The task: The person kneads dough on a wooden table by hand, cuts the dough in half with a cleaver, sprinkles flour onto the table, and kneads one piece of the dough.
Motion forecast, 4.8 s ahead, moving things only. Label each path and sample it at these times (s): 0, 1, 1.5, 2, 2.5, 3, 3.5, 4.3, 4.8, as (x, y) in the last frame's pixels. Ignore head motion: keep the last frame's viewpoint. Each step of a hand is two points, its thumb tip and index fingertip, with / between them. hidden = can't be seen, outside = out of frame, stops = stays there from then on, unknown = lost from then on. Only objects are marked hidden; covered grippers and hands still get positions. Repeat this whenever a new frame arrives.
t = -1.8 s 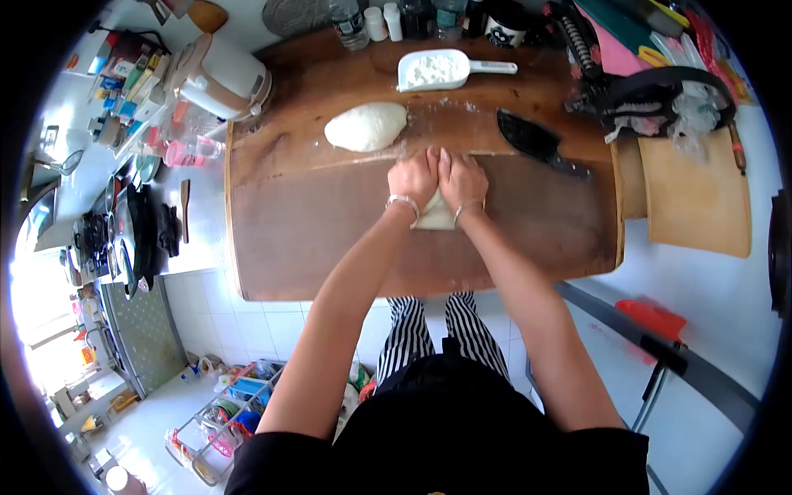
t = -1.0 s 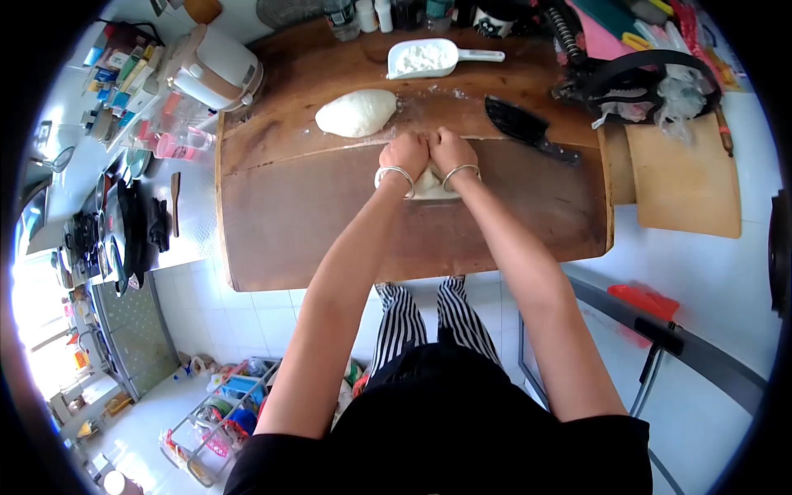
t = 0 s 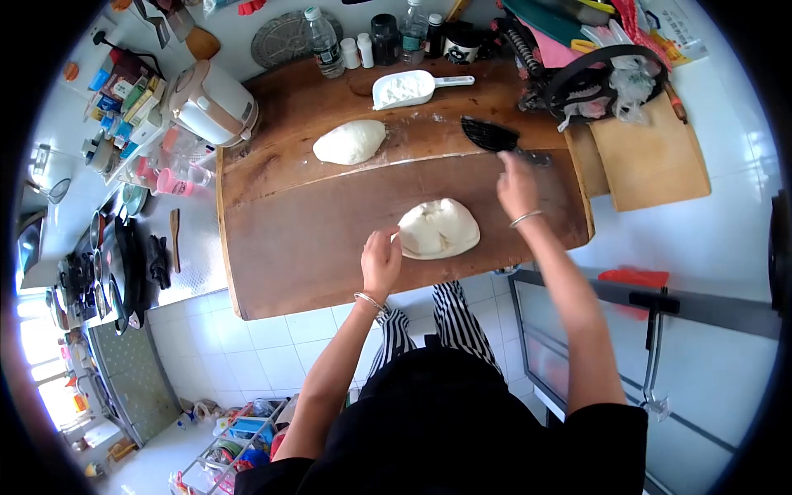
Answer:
folded lump of white dough: (437, 230) (437, 229) (443, 227) (447, 197) (448, 120) (366, 231) (366, 228) (362, 270) (405, 220)
black cleaver: (499, 137) (532, 183) (522, 157) stops
left hand: (395, 237)/(395, 229) (389, 228)/(386, 221) (431, 243)/(405, 211) (443, 197)/(417, 174) (441, 117)/(426, 110) (342, 239)/(331, 218) (375, 211)/(360, 193) (375, 294)/(373, 283) (393, 226)/(393, 201)
right hand: (505, 173)/(503, 156) (542, 206)/(545, 212) (536, 182)/(543, 169) (457, 208)/(463, 170) (454, 116)/(460, 96) (407, 138)/(400, 133) (409, 85)/(408, 87) (408, 190)/(411, 187) (408, 182)/(400, 202)

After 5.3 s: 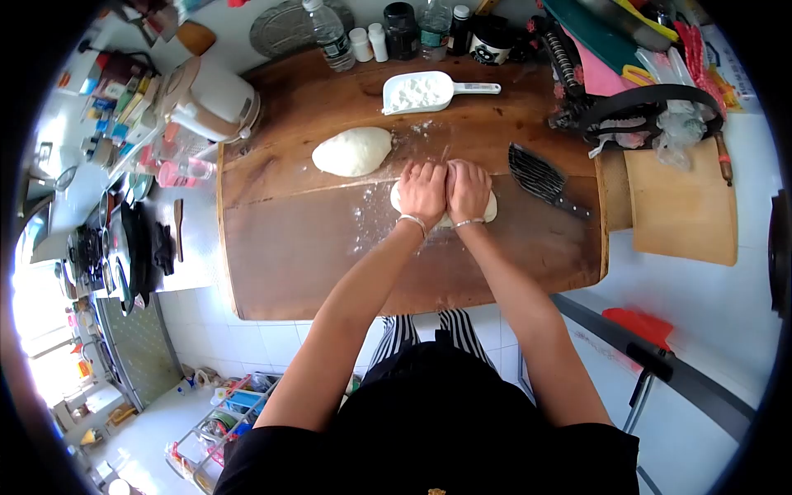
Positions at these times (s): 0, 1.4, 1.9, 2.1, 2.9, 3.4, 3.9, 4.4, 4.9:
folded lump of white dough: (444, 203) (405, 259) (416, 212) (410, 227) (416, 232) (432, 225) (441, 234) (446, 229) (443, 215)
left hand: (445, 178)/(441, 169) (431, 247)/(429, 239) (428, 173)/(425, 169) (416, 196)/(411, 193) (404, 211)/(403, 207) (416, 189)/(415, 187) (445, 223)/(446, 211) (447, 203)/(440, 203) (448, 183)/(444, 183)
right hand: (449, 168)/(452, 163) (437, 237)/(433, 224) (435, 168)/(434, 164) (423, 188)/(423, 182) (409, 200)/(406, 193) (427, 174)/(426, 171) (453, 215)/(449, 200) (453, 200)/(450, 192) (454, 184)/(455, 174)

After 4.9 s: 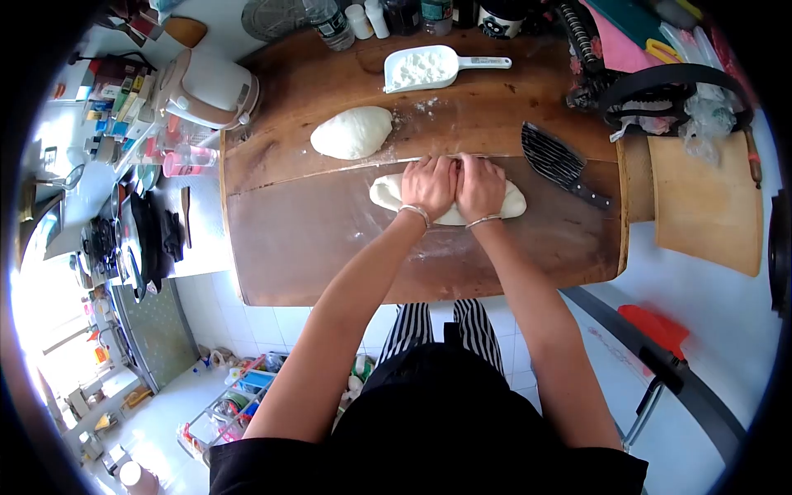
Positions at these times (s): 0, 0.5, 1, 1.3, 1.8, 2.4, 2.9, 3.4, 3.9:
folded lump of white dough: (448, 200) (383, 256) (386, 244) (374, 255) (383, 234) (403, 225) (366, 232) (370, 218) (428, 244)
left hand: (453, 165)/(449, 165) (378, 227)/(376, 227) (377, 207)/(375, 212) (327, 248)/(336, 247) (333, 205)/(331, 183) (412, 203)/(407, 195) (312, 244)/(318, 234) (338, 227)/(344, 210) (427, 194)/(423, 191)
right hand: (459, 166)/(461, 155) (386, 225)/(385, 212) (384, 200)/(387, 195) (348, 237)/(348, 232) (371, 173)/(368, 167) (455, 199)/(458, 183) (344, 251)/(328, 224) (352, 204)/(356, 184) (436, 193)/(437, 185)

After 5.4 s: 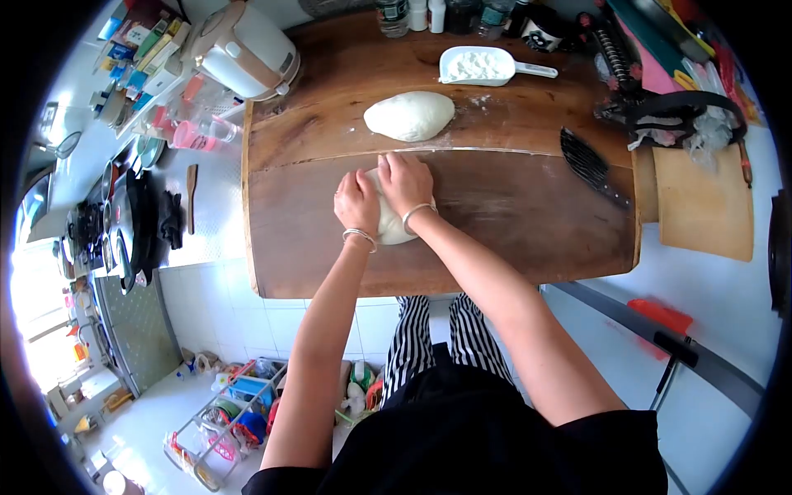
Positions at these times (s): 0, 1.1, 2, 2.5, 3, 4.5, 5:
folded lump of white dough: (389, 212) (548, 171) (442, 208) (505, 224) (516, 264) (502, 230) (502, 210)
left hand: (363, 173)/(365, 177) (549, 125)/(542, 130) (413, 163)/(413, 169) (503, 167)/(497, 171) (518, 248)/(521, 236) (534, 195)/(531, 188) (495, 156)/(486, 151)
right hand: (380, 162)/(388, 167) (557, 127)/(557, 127) (428, 165)/(430, 165) (513, 167)/(514, 168) (523, 250)/(522, 244) (529, 207)/(521, 201) (510, 151)/(512, 154)

